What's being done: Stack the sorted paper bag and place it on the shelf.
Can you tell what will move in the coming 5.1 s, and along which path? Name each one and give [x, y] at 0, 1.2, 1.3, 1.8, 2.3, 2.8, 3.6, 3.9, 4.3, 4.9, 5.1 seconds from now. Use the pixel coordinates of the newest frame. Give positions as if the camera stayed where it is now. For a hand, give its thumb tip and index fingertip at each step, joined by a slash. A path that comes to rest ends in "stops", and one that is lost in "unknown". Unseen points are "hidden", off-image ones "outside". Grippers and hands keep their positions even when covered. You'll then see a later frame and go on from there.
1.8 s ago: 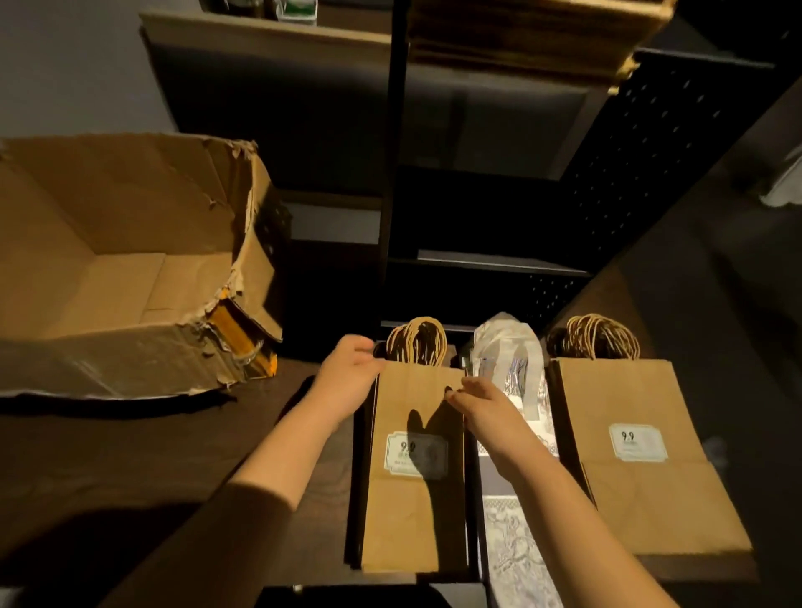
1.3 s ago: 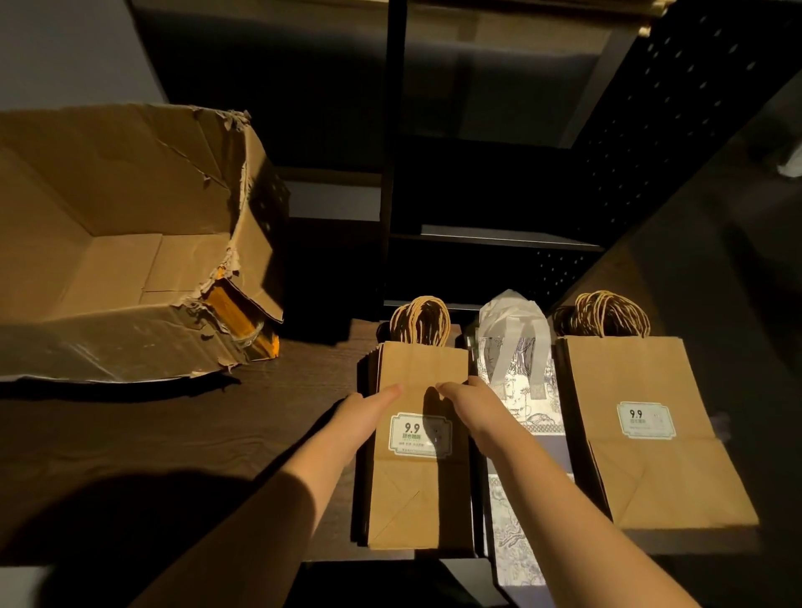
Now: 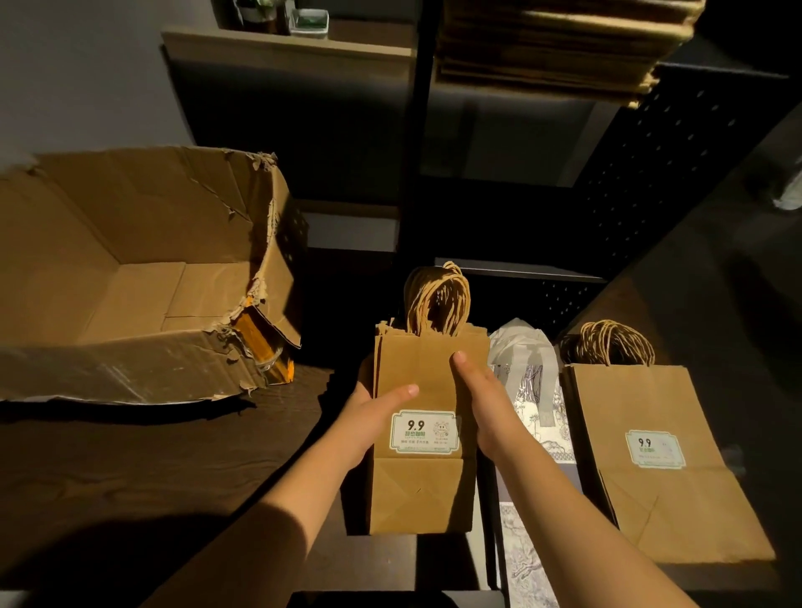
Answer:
stack of narrow brown paper bags: [425, 430] [406, 407] [400, 420] [400, 414] [397, 418] [450, 421] outside outside outside outside outside
left hand: [417, 387]/[392, 373] [406, 395]/[365, 331] [395, 409]/[358, 332] [405, 422]/[366, 353] [387, 412]/[368, 359] [468, 395]/[416, 331] outside/[798, 106] unknown
right hand: [445, 354]/[448, 354] [423, 388]/[435, 345] [414, 400]/[432, 350] [408, 413]/[438, 354] [404, 422]/[436, 359] [482, 384]/[493, 349] outside unknown

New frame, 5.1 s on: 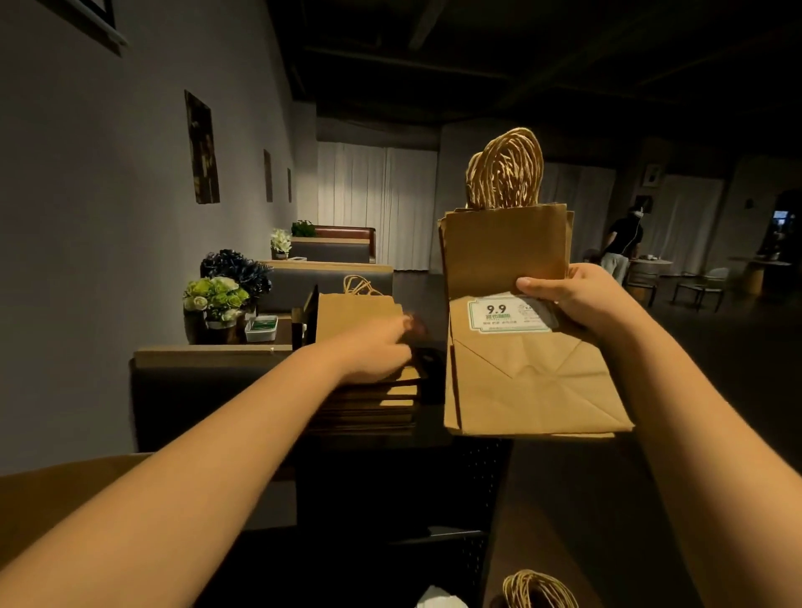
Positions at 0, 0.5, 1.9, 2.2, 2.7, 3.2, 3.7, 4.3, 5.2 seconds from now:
stack of narrow brown paper bags: [514, 318] [486, 313] [464, 361] [455, 354] [451, 346] [451, 341] [458, 338] [516, 368] [516, 368]
stack of purple and white patterned bags: [439, 598] [439, 598] [439, 598] [439, 598] [439, 598] [439, 598] [439, 598] [439, 598] outside
left hand: [413, 348]/[427, 332] [406, 422]/[416, 362] [424, 404]/[435, 354] [424, 409]/[436, 352] [405, 420]/[414, 347] [410, 420]/[413, 350] [424, 434]/[418, 342] [408, 602]/[401, 598] outside
right hand: [516, 281]/[521, 285] [475, 281]/[491, 288] [450, 337]/[454, 327] [434, 490]/[427, 369] [454, 411]/[459, 374] [447, 419]/[452, 363] [425, 429]/[427, 387] [435, 588]/[426, 580] outside

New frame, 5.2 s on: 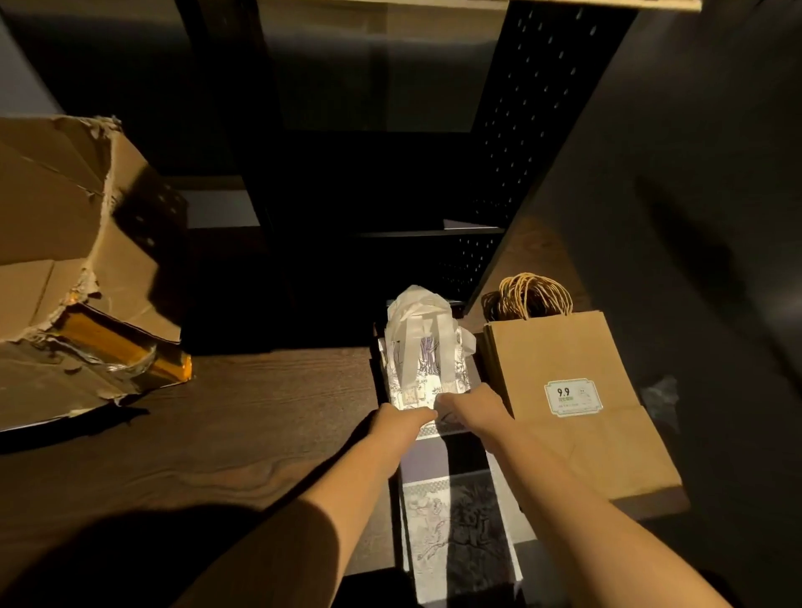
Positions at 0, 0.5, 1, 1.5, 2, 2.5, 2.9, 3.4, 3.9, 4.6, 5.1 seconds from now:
stack of purple and white patterned bags: [444, 454] [364, 443] [328, 384] [308, 385] [299, 386] [307, 388] [318, 392] [328, 384] [323, 393] [333, 381] [316, 403]
left hand: [434, 407]/[390, 403] [392, 397]/[383, 366] [361, 365]/[364, 351] [293, 412]/[294, 356] [164, 344]/[212, 338] [224, 358]/[234, 345] [245, 404]/[237, 371] [257, 414]/[241, 364] [245, 415]/[237, 392] [256, 418]/[255, 374] [247, 456]/[251, 419]
right hand: [429, 404]/[445, 415] [419, 379]/[433, 379] [375, 374]/[387, 352] [381, 400]/[393, 361] [379, 405]/[390, 361] [369, 411]/[373, 366] [413, 412]/[428, 329] [437, 418]/[454, 333] [432, 414]/[436, 372] [369, 428]/[375, 437] [385, 413]/[419, 426]

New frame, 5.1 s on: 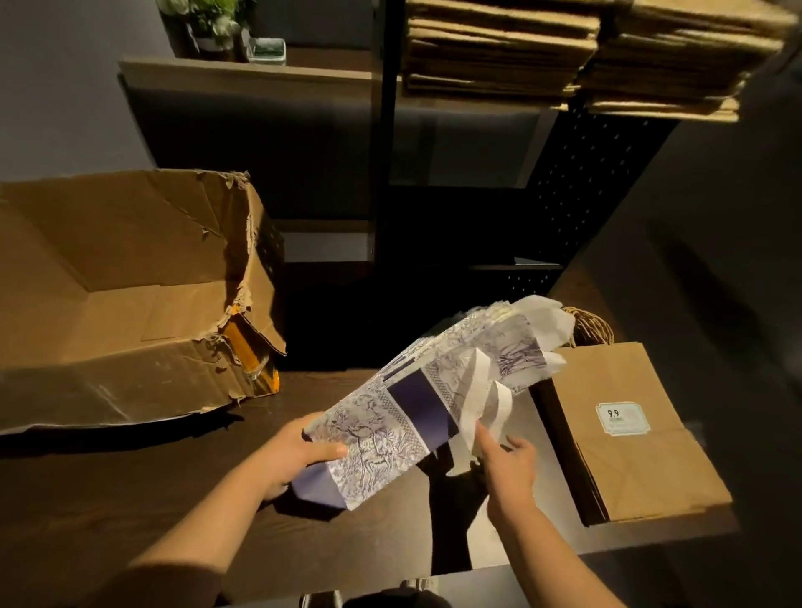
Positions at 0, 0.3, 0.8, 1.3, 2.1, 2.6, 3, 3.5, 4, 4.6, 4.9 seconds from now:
stack of purple and white patterned bags: [420, 404] [432, 393] [460, 314] [475, 224] [473, 219] [475, 212] stops
stack of wide brown paper bags: [627, 426] [627, 426] [627, 426] [627, 426] [627, 426] [627, 426] [627, 426] [627, 426] [620, 431] [601, 444] [600, 432]
left hand: [350, 453]/[351, 422] [370, 476]/[369, 432] [418, 418]/[415, 393] [464, 312]/[450, 331] [469, 307]/[468, 309] [486, 305]/[478, 307] [490, 304]/[478, 298] [539, 344]/[531, 333] [573, 397]/[563, 401] [588, 397]/[565, 400] [584, 383]/[569, 371]
right hand: [467, 420]/[492, 436] [508, 388]/[503, 399] [518, 282]/[514, 266] [484, 318]/[479, 303] [507, 294]/[500, 304] [499, 299]/[507, 303] [503, 292]/[514, 298] [553, 343]/[552, 344] [633, 379]/[651, 368] [634, 385]/[633, 409] [659, 369]/[646, 378]

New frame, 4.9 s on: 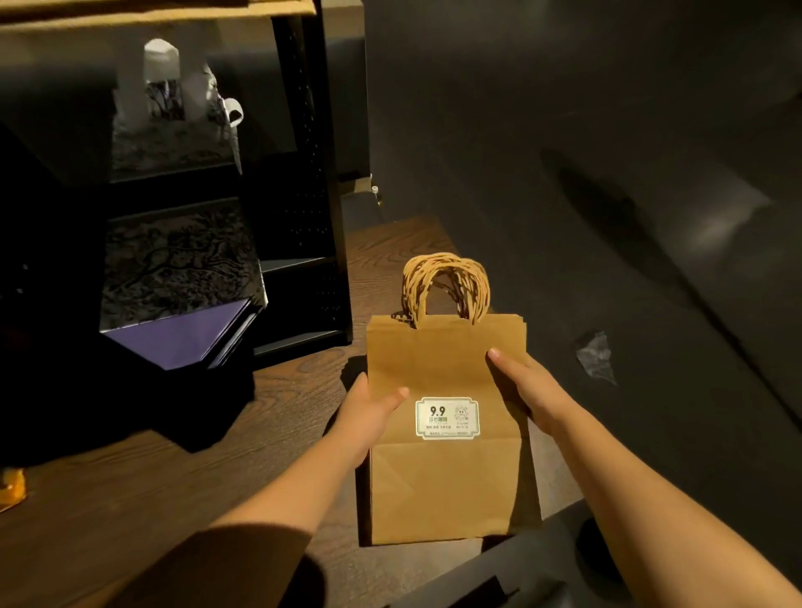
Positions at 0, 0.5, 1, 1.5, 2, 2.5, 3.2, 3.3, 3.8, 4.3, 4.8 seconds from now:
stack of wide brown paper bags: [447, 426] [464, 395] [452, 385] [443, 380] [409, 478] [323, 510] [315, 521] [314, 521] [287, 492] [251, 407] [251, 377]
left hand: [407, 386]/[396, 371] [433, 343]/[416, 320] [418, 331]/[384, 280] [418, 340]/[379, 284] [371, 390]/[357, 374] [285, 432]/[264, 428] [262, 518]/[244, 520] [266, 518]/[254, 524] [237, 487]/[226, 470] [214, 406]/[197, 423] [200, 356]/[199, 370]
right hand: [485, 349]/[485, 354] [534, 307]/[535, 297] [521, 307]/[532, 293] [517, 314]/[530, 294] [449, 353]/[459, 365] [354, 399]/[365, 414] [347, 466]/[370, 482] [346, 478]/[360, 483] [335, 446]/[342, 436] [313, 393]/[317, 387] [308, 358]/[311, 333]

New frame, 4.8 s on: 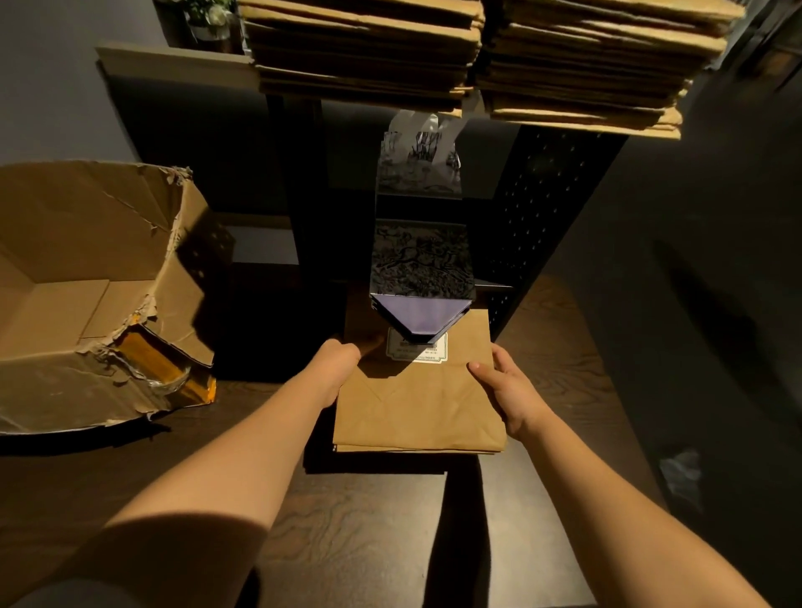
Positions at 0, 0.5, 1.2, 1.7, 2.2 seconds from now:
left hand: [385, 335]/[369, 346] [376, 423]/[369, 402] [386, 390]/[354, 395] [426, 397]/[416, 384] [422, 382]/[419, 377]
right hand: [469, 363]/[470, 344] [459, 365]/[460, 362] [462, 391]/[458, 384] [462, 387]/[462, 369] [459, 367]/[457, 346]

